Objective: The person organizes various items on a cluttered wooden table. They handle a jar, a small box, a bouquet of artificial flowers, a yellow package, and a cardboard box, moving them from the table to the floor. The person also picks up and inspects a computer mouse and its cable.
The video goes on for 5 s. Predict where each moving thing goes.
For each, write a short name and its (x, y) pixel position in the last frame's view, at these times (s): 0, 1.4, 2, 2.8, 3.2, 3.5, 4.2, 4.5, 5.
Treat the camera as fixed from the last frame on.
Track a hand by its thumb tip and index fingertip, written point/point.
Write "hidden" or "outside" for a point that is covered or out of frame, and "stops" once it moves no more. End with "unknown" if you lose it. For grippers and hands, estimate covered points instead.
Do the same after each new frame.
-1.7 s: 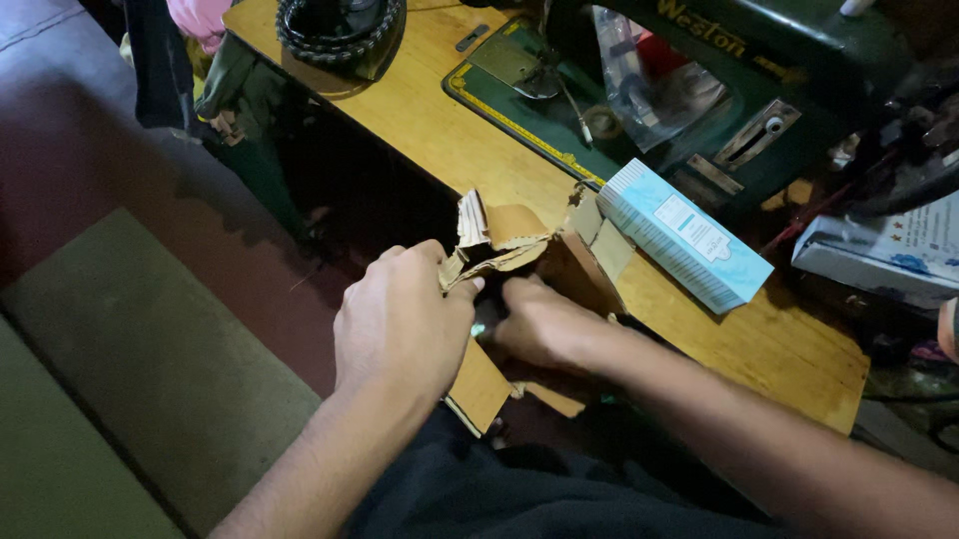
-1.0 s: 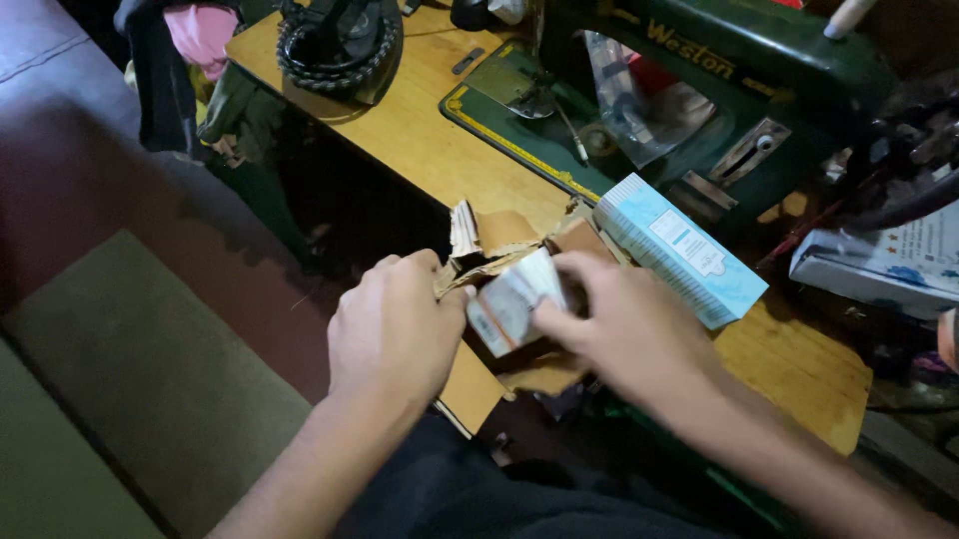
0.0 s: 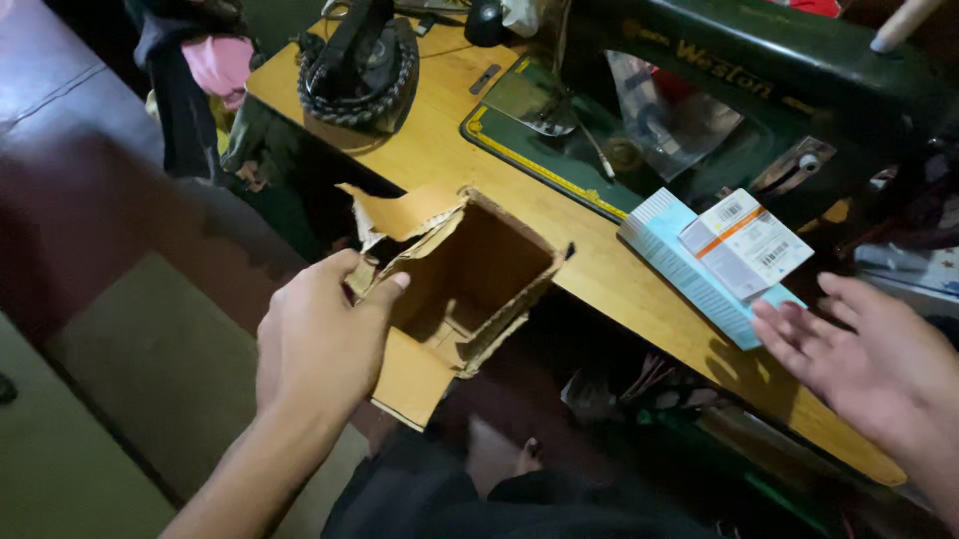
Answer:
torn brown cardboard box: (457, 292) (428, 302) (425, 330) (436, 313) (453, 314) (441, 316) (440, 246) (459, 241) (445, 236)
small white box with orange stripe: (745, 246) (745, 246) (745, 246) (745, 246) (745, 246) (745, 246) (752, 225) (733, 218) (497, 242)
left hand: (399, 277)/(362, 268) (363, 245)/(344, 258) (401, 208)/(401, 231) (460, 255)/(460, 208) (487, 203)/(486, 211) (466, 220)/(481, 217) (424, 158)/(403, 170) (410, 150)/(407, 173) (417, 166)/(414, 183)
right hand: (828, 286)/(826, 309) (528, 320)/(535, 308) (518, 335)/(517, 306) (546, 287)/(538, 244) (551, 284)/(533, 242) (531, 304)/(497, 245) (754, 232)/(769, 252) (725, 231)/(757, 233) (516, 256)/(546, 205)

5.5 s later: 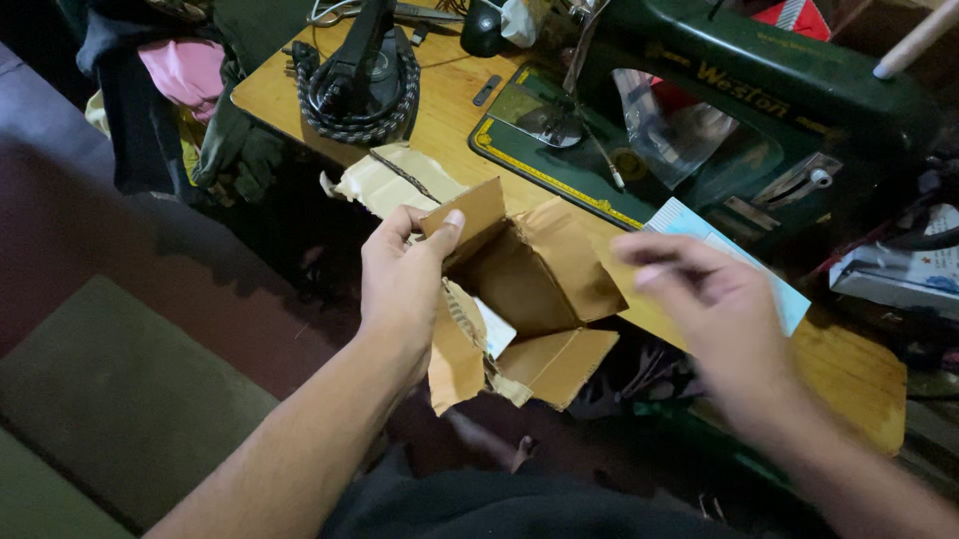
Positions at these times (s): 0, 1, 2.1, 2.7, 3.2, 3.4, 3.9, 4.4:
torn brown cardboard box: (509, 292) (508, 295) (465, 329) (485, 319) (476, 316) (471, 323) (456, 317) (485, 320)
long light blue carton: (719, 252) (672, 251) (513, 301) (486, 315) (489, 308) (464, 302) (446, 278) (488, 276)
left hand: (456, 215)/(452, 231) (456, 226)/(448, 243) (428, 253)/(422, 261) (466, 259)/(459, 270) (443, 256)/(438, 267) (403, 266)/(398, 280) (372, 260)/(371, 266) (415, 267)/(413, 274)
right hand: (643, 276)/(625, 251) (755, 290)/(742, 256) (529, 331)/(541, 269) (485, 343)/(492, 282) (505, 311)/(545, 278) (590, 256)/(612, 230) (530, 372)/(517, 294) (518, 349)/(538, 268)

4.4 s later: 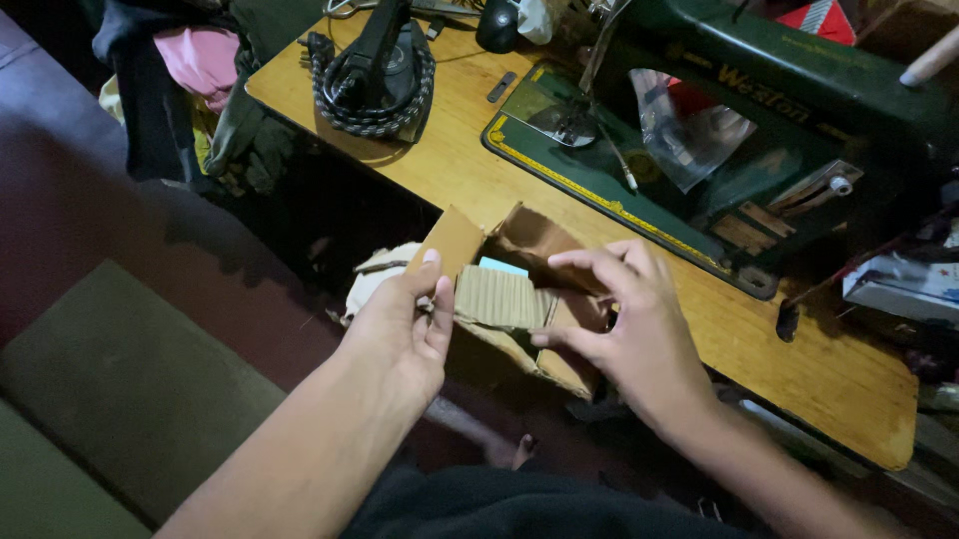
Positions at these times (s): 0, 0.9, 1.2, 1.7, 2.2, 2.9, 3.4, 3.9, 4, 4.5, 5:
torn brown cardboard box: (502, 311) (506, 300) (509, 303) (530, 297) (532, 303) (476, 355) (462, 360) (302, 482) (255, 525) outside outside
left hand: (433, 257)/(429, 264) (446, 238)/(433, 237) (469, 290)/(475, 225) (467, 334)/(515, 301) (457, 324)/(520, 268) (475, 308)/(471, 273) (469, 334)/(430, 274) (398, 401)/(389, 327) (379, 426)/(367, 356) outside/(293, 509) outside
right hand: (536, 342)/(558, 261) (538, 372)/(537, 283) (535, 369)/(535, 278) (530, 361)/(587, 253) (535, 365)/(587, 215) (521, 401)/(504, 310) (497, 402)/(512, 268) (447, 416)/(442, 327) (421, 460)/(410, 333) outside/(290, 456) outside/(266, 508)

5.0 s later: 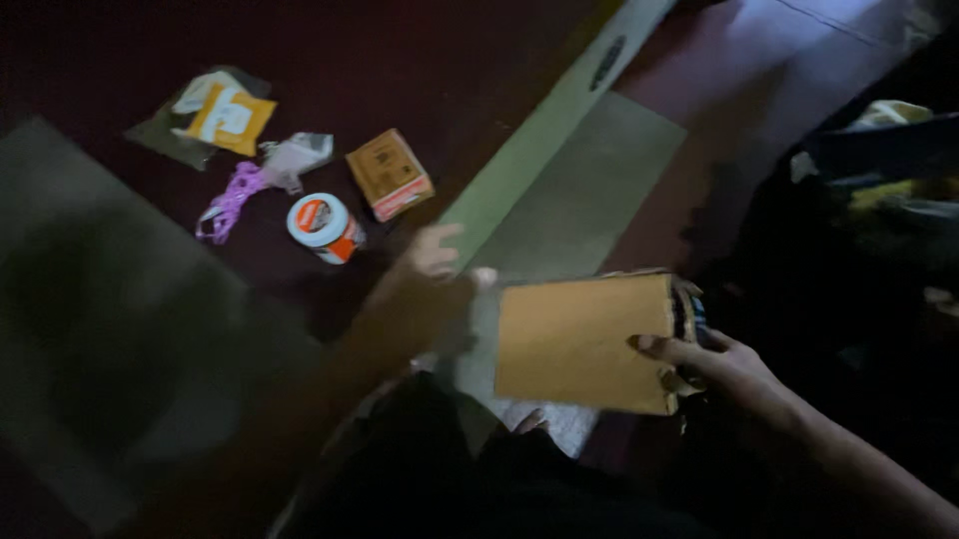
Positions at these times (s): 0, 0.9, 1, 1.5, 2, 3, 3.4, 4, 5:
torn brown cardboard box: (592, 341) (418, 112) (418, 112) (418, 112) (418, 112) hidden hidden hidden hidden
left hand: (485, 282)/(458, 236) (258, 211)/(274, 211) (265, 206)/(283, 204) (436, 206)/(453, 210) (590, 289)/(601, 291) (957, 269)/(955, 284) outside outside outside
right hand: (650, 339)/(663, 344) (570, 176)/(579, 191) (580, 184)/(588, 196) (802, 357)/(803, 357) outside outside outside outside outside

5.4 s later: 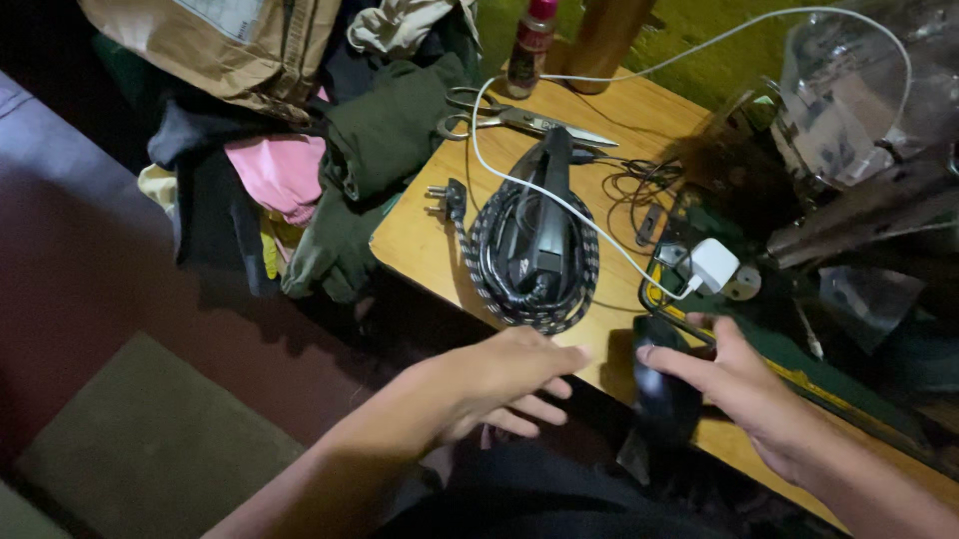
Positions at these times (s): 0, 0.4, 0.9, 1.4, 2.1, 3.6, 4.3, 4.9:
black wired computer mouse: (664, 382) (599, 414) (569, 437) (501, 471) (440, 438) outside outside outside
white charger with cable: (712, 265) (712, 265) (709, 301) (735, 289) (725, 296) stops
left hand: (587, 350)/(564, 365) (637, 380)/(639, 372) (614, 415)/(608, 395) (532, 475)/(573, 451) (461, 379)/(482, 356) outside outside outside
right hand: (648, 351)/(682, 323) (638, 373)/(621, 357) (734, 268)/(709, 267) (686, 344)/(663, 273) (722, 462)/(713, 439) outside outside outside/(911, 532)

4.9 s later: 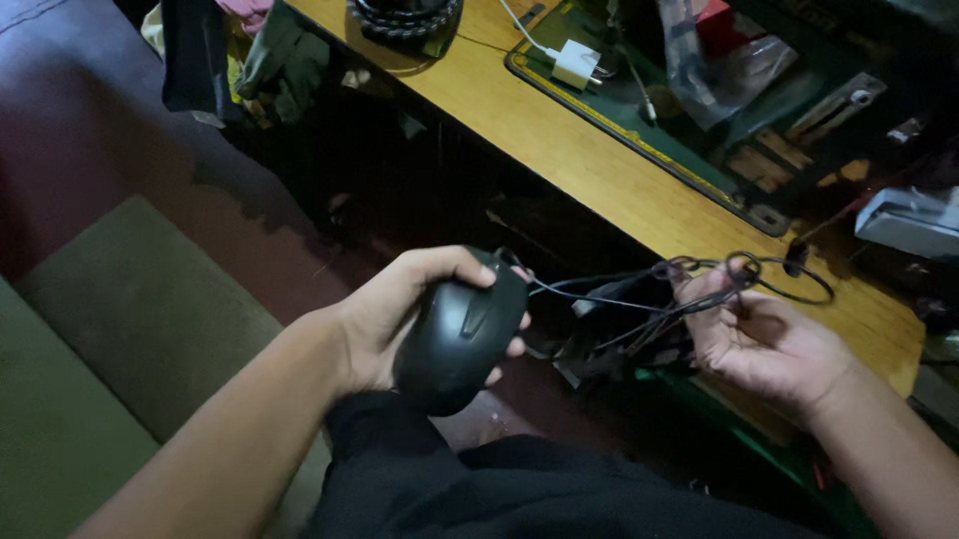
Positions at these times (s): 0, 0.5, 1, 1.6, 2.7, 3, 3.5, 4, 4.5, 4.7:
black wired computer mouse: (460, 332) (437, 293) (389, 282) (358, 301) (475, 304) (473, 299) (406, 347) (427, 340) (494, 325) (499, 330)
left hand: (484, 273)/(520, 282) (452, 237)/(487, 227) (385, 222)/(415, 206) (373, 249)/(367, 215) (473, 235)/(496, 209) (469, 222)/(498, 198) (405, 271)/(433, 248) (485, 338)/(483, 305) (557, 310)/(531, 309) (560, 310)/(543, 300)
right hand: (721, 273)/(694, 261) (723, 316)/(708, 304) (734, 352)/(710, 353) (741, 332)/(718, 319) (580, 355)/(561, 287) (541, 345)/(526, 308) (597, 316)/(579, 291) (596, 288)/(582, 290) (582, 287)/(569, 274) (582, 284)/(570, 269)

